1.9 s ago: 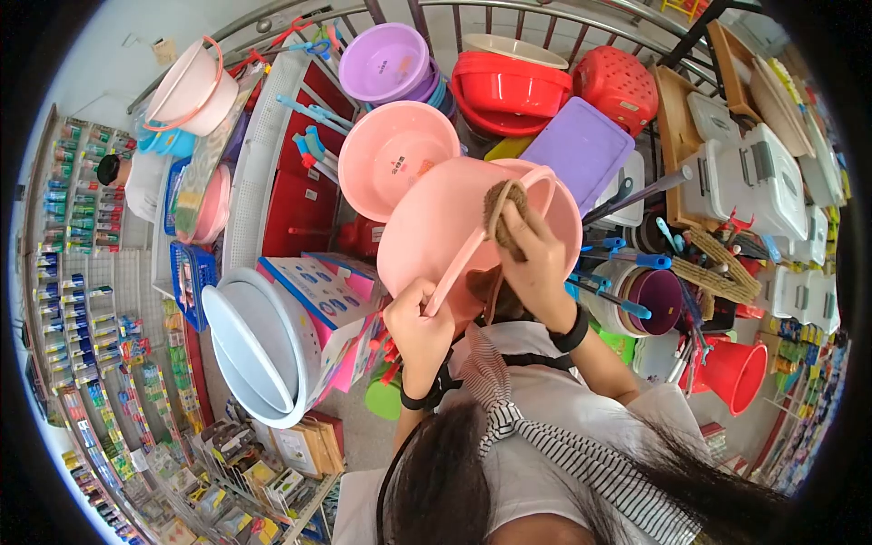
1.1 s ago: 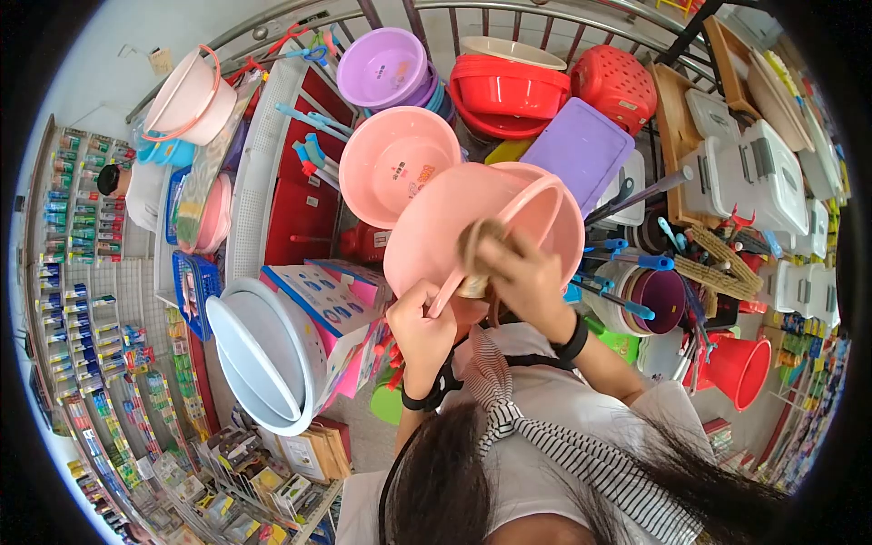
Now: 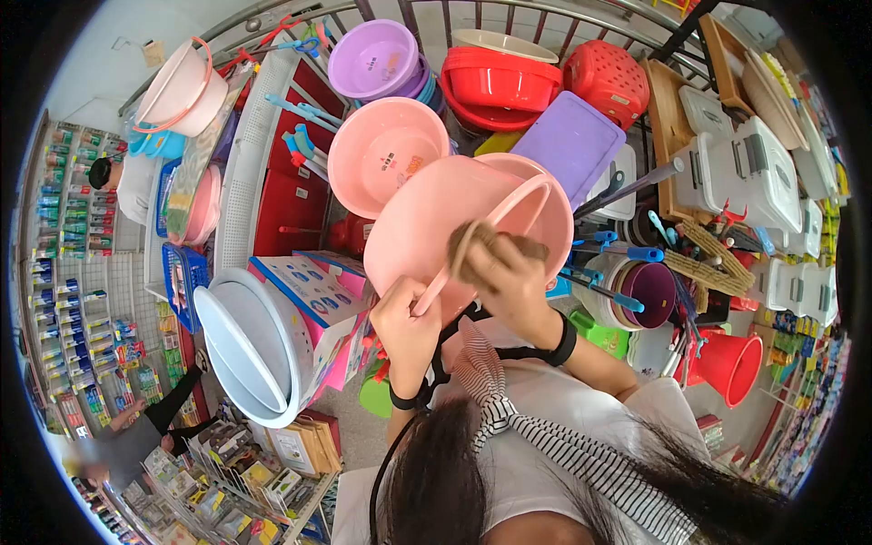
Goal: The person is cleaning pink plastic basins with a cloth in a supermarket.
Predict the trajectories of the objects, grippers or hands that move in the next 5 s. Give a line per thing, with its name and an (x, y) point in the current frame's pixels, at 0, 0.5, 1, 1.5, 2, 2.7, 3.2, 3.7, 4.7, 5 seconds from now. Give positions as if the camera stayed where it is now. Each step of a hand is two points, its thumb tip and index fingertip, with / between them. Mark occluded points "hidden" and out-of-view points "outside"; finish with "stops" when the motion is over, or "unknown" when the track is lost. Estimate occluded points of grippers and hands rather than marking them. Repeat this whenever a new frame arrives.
pink plastic basin: (447, 232) (451, 231) (448, 235) (446, 236) (455, 229) (444, 228) (448, 229) (445, 233) (465, 244) (451, 245)
brown cleaning cloth: (484, 252) (452, 278) (481, 245) (494, 232) (493, 242) (478, 241) (498, 235) (520, 227) (488, 273) (528, 239)
left hand: (427, 287)/(420, 300) (425, 293)/(420, 304) (435, 288)/(428, 299) (434, 293)/(425, 304) (446, 276)/(436, 288) (424, 286)/(419, 301) (428, 287)/(423, 300) (429, 293)/(420, 308) (444, 294)/(437, 300) (428, 306)/(422, 318)
right hand: (481, 265)/(466, 234) (463, 291)/(434, 276) (490, 260)/(473, 230) (504, 244)/(490, 217) (490, 264)/(482, 236) (480, 268)/(456, 245) (495, 251)/(480, 219) (517, 232)/(516, 196) (494, 286)/(481, 265) (529, 240)/(531, 207)

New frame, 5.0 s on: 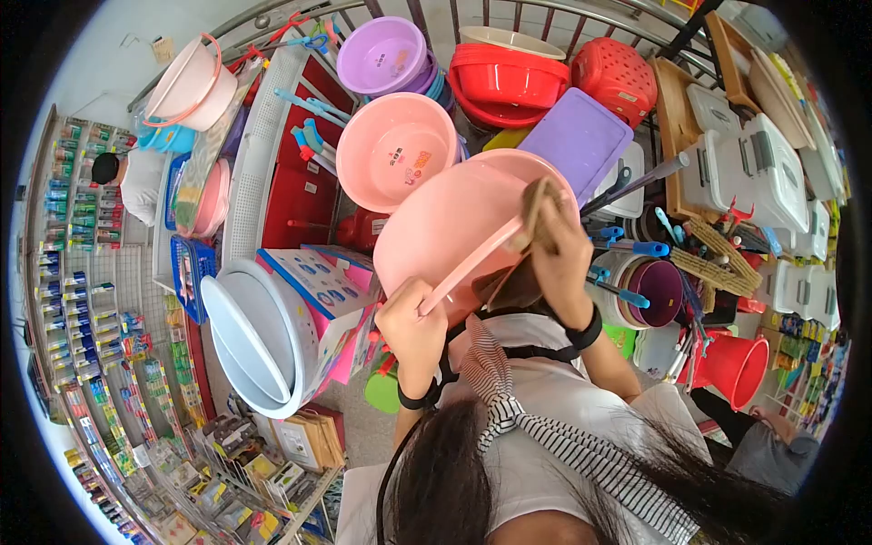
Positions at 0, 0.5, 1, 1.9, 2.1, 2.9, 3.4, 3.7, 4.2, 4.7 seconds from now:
brown cleaning cloth: (531, 229) (522, 219) (539, 218) (543, 217) (492, 256) (528, 212) (481, 245) (502, 223) (477, 256) (544, 215)
left hand: (430, 293)/(424, 305) (426, 296)/(422, 308) (422, 297)/(417, 311) (435, 291)/(430, 306) (436, 291)/(432, 305) (432, 282)/(420, 300) (429, 276)/(423, 286) (417, 281)/(408, 298) (421, 288)/(417, 302) (416, 284)/(407, 299)
right hand: (532, 230)/(534, 197) (517, 233)/(511, 201) (541, 219)/(541, 182) (535, 224)/(538, 188) (494, 271)/(478, 240) (525, 220)/(522, 186) (494, 262)/(479, 232) (500, 238)/(494, 205) (484, 272)/(471, 238) (543, 227)/(547, 189)

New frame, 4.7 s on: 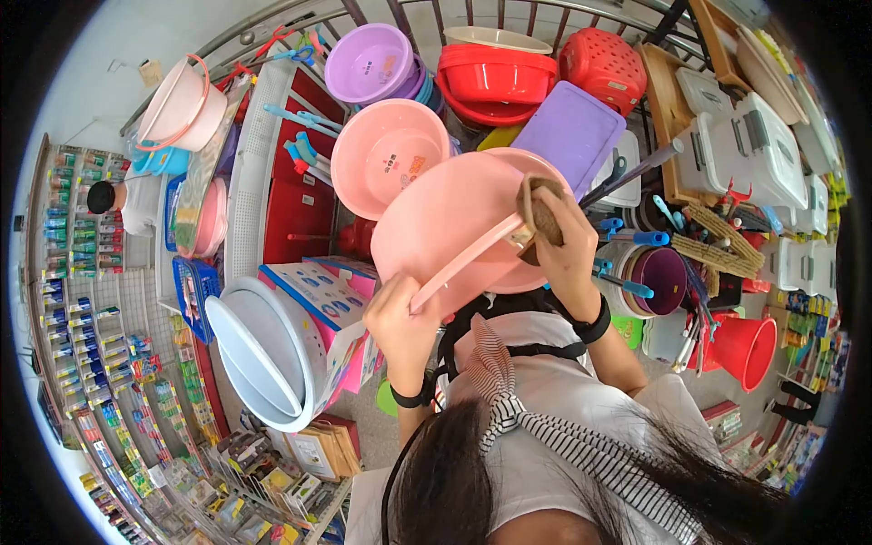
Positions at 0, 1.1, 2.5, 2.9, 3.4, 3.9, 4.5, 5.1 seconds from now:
pink plastic basin: (454, 229) (431, 234) (443, 225) (425, 246) (406, 215) (385, 214) (384, 209) (398, 203)
brown cleaning cloth: (540, 214) (516, 221) (554, 208) (518, 262) (475, 305) (526, 244) (469, 274) (473, 258)
left hand: (417, 292)/(409, 308) (415, 312)/(411, 326) (402, 307)/(395, 323) (389, 278)/(382, 280) (406, 271)/(386, 243) (364, 287)/(351, 255) (365, 327)/(368, 271) (370, 321)/(372, 279)
right hand: (540, 226)/(541, 188) (517, 225)/(512, 189) (552, 220)/(553, 188) (517, 261)/(511, 234) (468, 309)/(466, 284) (498, 275)/(502, 230) (455, 333)/(419, 327) (447, 331)/(411, 315)

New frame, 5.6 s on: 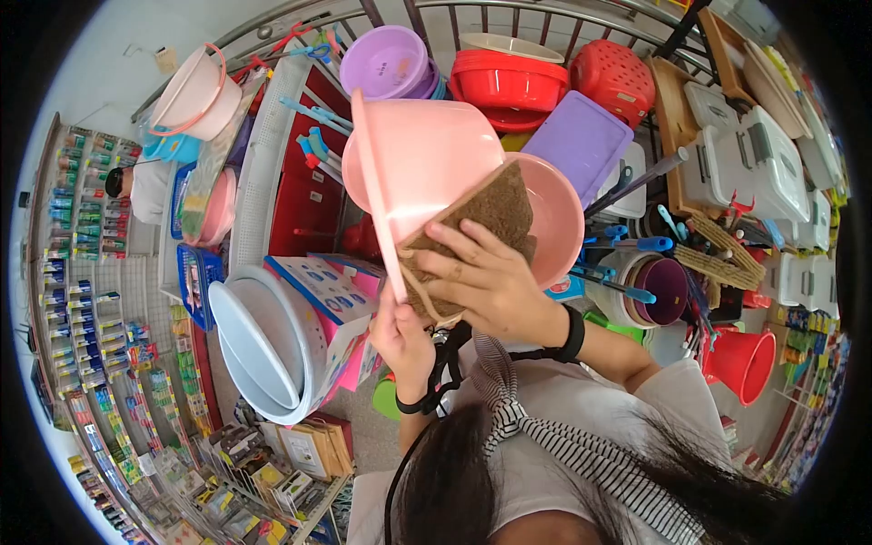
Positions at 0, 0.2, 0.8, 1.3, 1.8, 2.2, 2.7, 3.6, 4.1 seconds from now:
pink plastic basin: (425, 188) (430, 212) (433, 211) (447, 219) (441, 246) (428, 256) (427, 280) (419, 259) (436, 260)
brown cleaning cloth: (477, 234) (470, 198) (498, 224) (494, 265) (497, 289) (498, 295) (495, 298) (453, 252) (473, 251)
left hand: (395, 301)/(385, 264) (425, 307)/(414, 273) (460, 313)/(441, 277) (431, 328)/(421, 277) (436, 362)/(438, 300) (443, 345)/(467, 302) (401, 324)/(423, 295) (425, 353)/(429, 333) (435, 358)/(431, 328)
right hand: (450, 306)/(416, 285) (470, 242)/(436, 203) (485, 248)/(464, 209) (457, 315)/(441, 286) (450, 316)/(454, 274) (462, 329)/(474, 294) (490, 322)/(470, 291) (465, 313)/(429, 293) (486, 290)/(455, 267)

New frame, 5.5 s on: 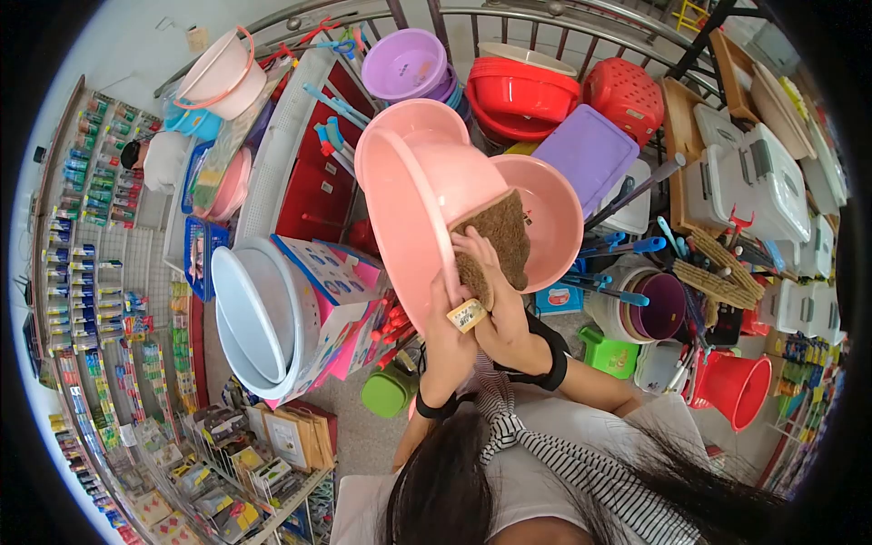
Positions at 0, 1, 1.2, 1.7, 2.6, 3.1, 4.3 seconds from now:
pink plastic basin: (436, 222) (469, 229) (465, 239) (457, 234) (446, 238) (445, 229) (437, 226)
brown cleaning cloth: (493, 245) (501, 228) (511, 209) (507, 203) (509, 210) (486, 214) (483, 210)
left hand: (472, 302)/(453, 262) (454, 308)/(440, 282) (452, 311)/(442, 286) (453, 311)/(447, 281) (469, 313)/(471, 268) (451, 289)/(433, 258) (424, 298)/(409, 263)
right hand: (464, 293)/(468, 235) (481, 289)/(459, 251) (500, 241)/(481, 197) (500, 251)/(487, 236) (487, 233)/(493, 200) (474, 242)/(469, 193) (453, 270)/(432, 237)

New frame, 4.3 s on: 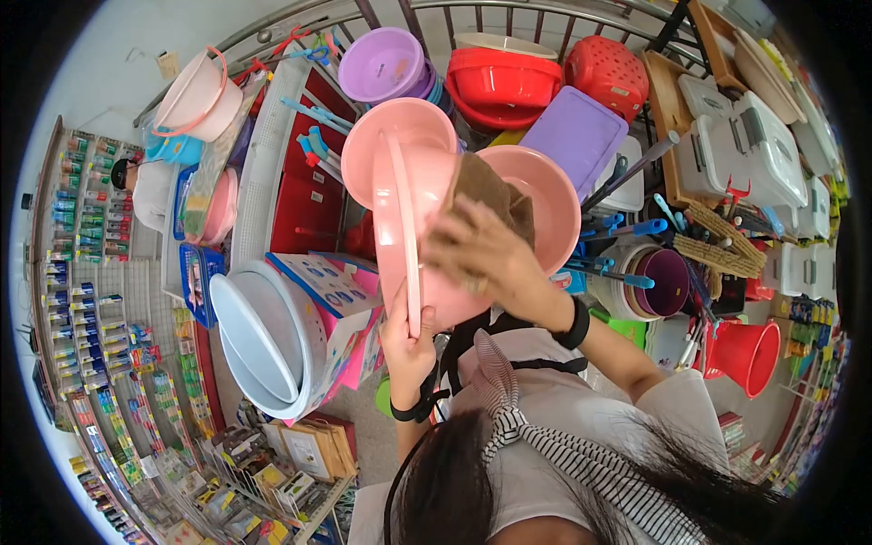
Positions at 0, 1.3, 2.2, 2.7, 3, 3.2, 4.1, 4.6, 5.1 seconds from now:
pink plastic basin: (433, 234) (443, 240) (469, 238) (475, 241) (471, 245) (475, 251) (448, 249) (423, 231) (430, 235)
brown cleaning cloth: (480, 215) (518, 219) (551, 221) (486, 190) (487, 225) (487, 199) (502, 205) (493, 202) (470, 213)
left hand: (429, 309)/(408, 276) (450, 316)/(463, 277) (445, 294)/(440, 282) (470, 310)/(450, 288) (459, 315)/(437, 286) (464, 319)/(441, 289) (474, 333)/(469, 307) (456, 321)/(454, 284) (441, 328)/(434, 280)
right hand: (455, 280)/(430, 249) (499, 236)/(512, 239) (559, 200)/(542, 187) (487, 255)/(456, 215) (482, 317)/(447, 295) (476, 262)/(440, 239) (490, 212)/(470, 194) (477, 237)/(468, 217) (452, 274)/(426, 234)

